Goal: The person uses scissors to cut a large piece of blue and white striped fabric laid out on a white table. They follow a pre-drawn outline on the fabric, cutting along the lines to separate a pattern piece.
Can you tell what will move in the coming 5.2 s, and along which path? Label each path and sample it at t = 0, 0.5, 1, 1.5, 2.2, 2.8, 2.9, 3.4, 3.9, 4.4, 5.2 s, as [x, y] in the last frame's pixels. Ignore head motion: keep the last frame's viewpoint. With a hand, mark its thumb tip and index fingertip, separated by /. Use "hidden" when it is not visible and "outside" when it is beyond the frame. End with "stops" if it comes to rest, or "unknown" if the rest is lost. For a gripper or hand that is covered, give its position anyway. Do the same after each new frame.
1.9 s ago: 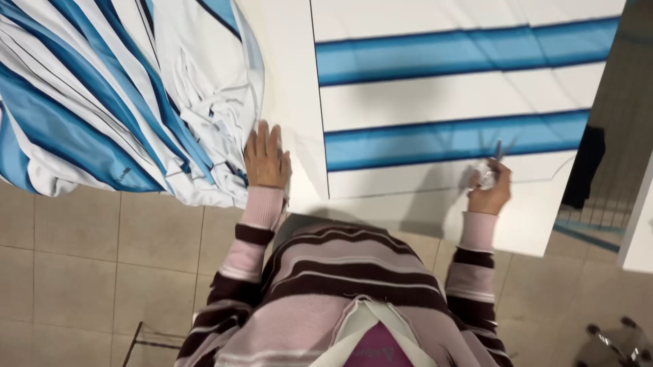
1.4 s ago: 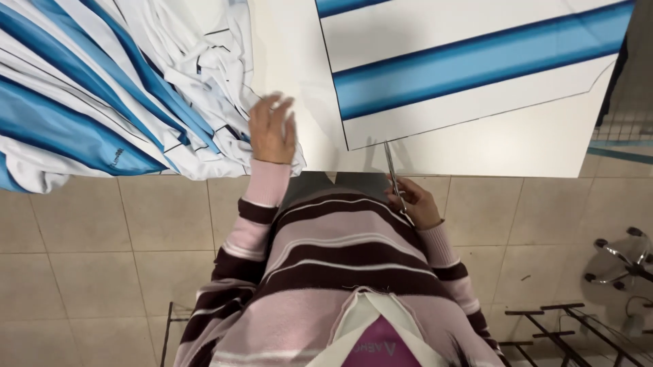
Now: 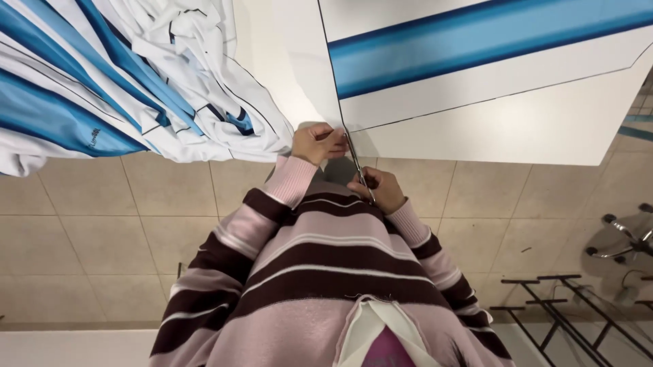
metal scissors: [358, 166] [357, 161] [359, 162] [355, 153] [355, 149] [361, 147] [362, 147] [363, 140] [363, 138] [361, 132] [360, 125]
left hand: [340, 130]/[343, 137] [342, 131]/[345, 138] [342, 130]/[344, 136] [342, 131]/[345, 139] [342, 135]/[345, 140] [346, 135]/[349, 140] [346, 136]/[348, 140] [348, 139]/[348, 146] [346, 141]/[345, 151] [345, 146]/[347, 150] [347, 151]/[347, 157]
right hand: [350, 184]/[356, 184] [344, 179]/[353, 181] [345, 181]/[357, 184] [342, 168]/[353, 177] [341, 162]/[351, 171] [344, 159]/[356, 168] [344, 160]/[360, 171] [348, 151]/[358, 160] [347, 152]/[362, 164] [345, 145]/[359, 156] [345, 136]/[353, 148]

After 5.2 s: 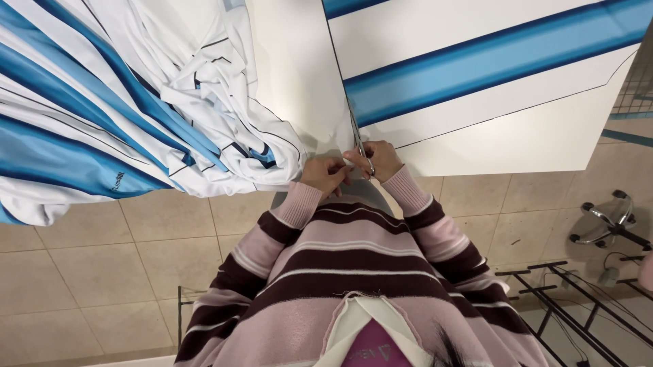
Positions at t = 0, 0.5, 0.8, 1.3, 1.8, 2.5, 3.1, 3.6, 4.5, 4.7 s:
metal scissors: [359, 143] [360, 136] [358, 134] [361, 147] [471, 126] [395, 155] [364, 146] [362, 142] stops
blue and white striped fabric: [413, 51] [416, 47] [416, 48] [422, 43] [410, 49] [426, 57] [413, 46] [406, 43] stops
left hand: [349, 168]/[349, 174] [350, 169]/[350, 175] [350, 171]/[349, 178] [313, 148]/[320, 148] [315, 115]/[305, 75] [331, 118]/[329, 99] [334, 123]/[329, 119] stops
right hand: [346, 154]/[354, 164] [345, 150]/[359, 164] [342, 146]/[359, 160] [351, 165]/[361, 169] [460, 143]/[471, 123] [392, 172]/[389, 158] [356, 162]/[360, 163] [348, 158]/[359, 162] [353, 158]/[364, 163] [354, 153]/[359, 158]

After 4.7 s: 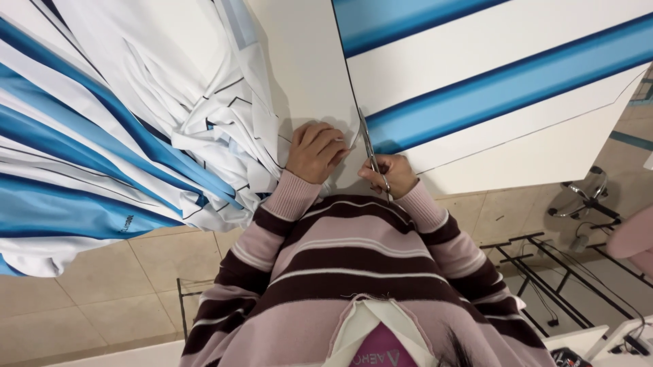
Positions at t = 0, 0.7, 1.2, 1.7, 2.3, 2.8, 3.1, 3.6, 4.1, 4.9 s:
metal scissors: [371, 155] [370, 149] [370, 144] [368, 139] [367, 130] [366, 126] [367, 125] [365, 115] [365, 116] [523, 101]
left hand: [343, 151]/[340, 145] [343, 152]/[341, 147] [342, 155]/[340, 150] [343, 157]/[340, 150] [343, 158]/[341, 151] [344, 158]/[340, 152] [344, 158]/[340, 152] [343, 159]/[341, 152] [346, 160]/[342, 153] [338, 108]/[333, 58]
right hand: [360, 172]/[365, 175] [356, 168]/[365, 173] [358, 164]/[364, 169] [353, 158]/[364, 164] [356, 150]/[360, 155] [352, 147]/[363, 154] [353, 146]/[365, 155] [348, 134]/[359, 141] [349, 137]/[363, 145] [487, 116]/[536, 98]

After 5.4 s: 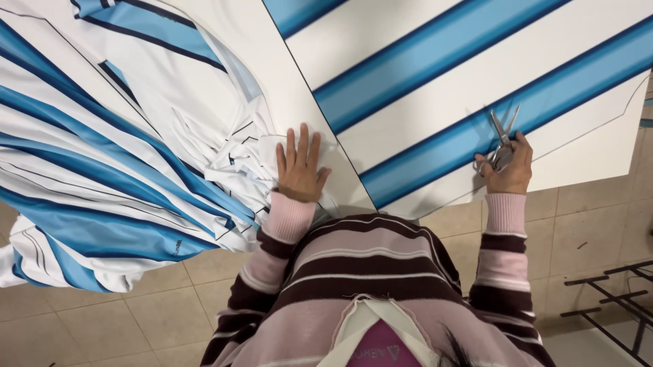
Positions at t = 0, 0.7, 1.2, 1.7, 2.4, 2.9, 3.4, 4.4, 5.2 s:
metal scissors: [502, 143] [364, 186] [359, 175] [359, 171] [356, 161] [355, 160] [353, 152] [352, 148] [353, 141]
left hand: [328, 170]/[316, 133] [329, 159]/[325, 154] [330, 163]/[325, 158] stops
right hand: [474, 156]/[510, 141] [360, 203]/[367, 203] [348, 186]/[358, 189] [347, 186]/[362, 188] [345, 179]/[358, 183] [344, 179]/[359, 184] [344, 172]/[358, 179] [341, 166]/[355, 173] [340, 160]/[356, 166]

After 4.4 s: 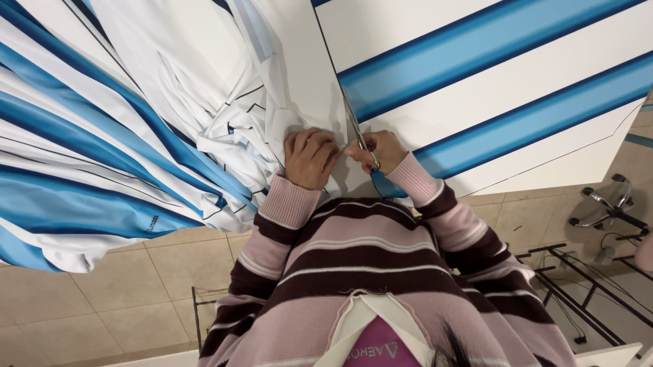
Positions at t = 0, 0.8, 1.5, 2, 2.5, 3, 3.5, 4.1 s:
metal scissors: [358, 134] [360, 126] [357, 115] [355, 109] [353, 100] [353, 98] [351, 88] [351, 89]
blue and white striped fabric: [410, 104] [412, 102] [416, 100] [417, 101] [418, 101] stops
right hand: [345, 153]/[358, 161] [345, 146]/[360, 154] [340, 132]/[355, 142] [341, 130]/[355, 140] [337, 118]/[352, 128] [338, 116]/[356, 127] [332, 105]/[352, 119] [335, 111]/[352, 119]

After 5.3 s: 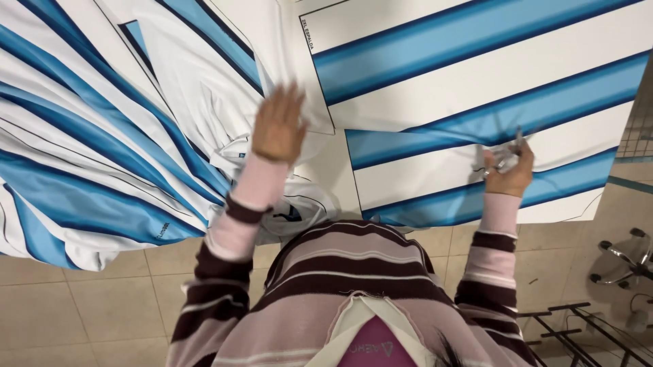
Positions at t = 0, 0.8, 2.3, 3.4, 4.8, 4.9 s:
metal scissors: [503, 156] [392, 188] [380, 168] [360, 154] [361, 148] [361, 148]
left hand: [307, 123]/[302, 90] [326, 147]/[324, 122] [336, 136]/[333, 98] [324, 150]/[322, 146] stops
right hand: [487, 155]/[521, 140] [378, 205]/[386, 193] [369, 186]/[378, 177] [345, 168]/[359, 174] [343, 159]/[359, 167] [344, 158]/[359, 167]

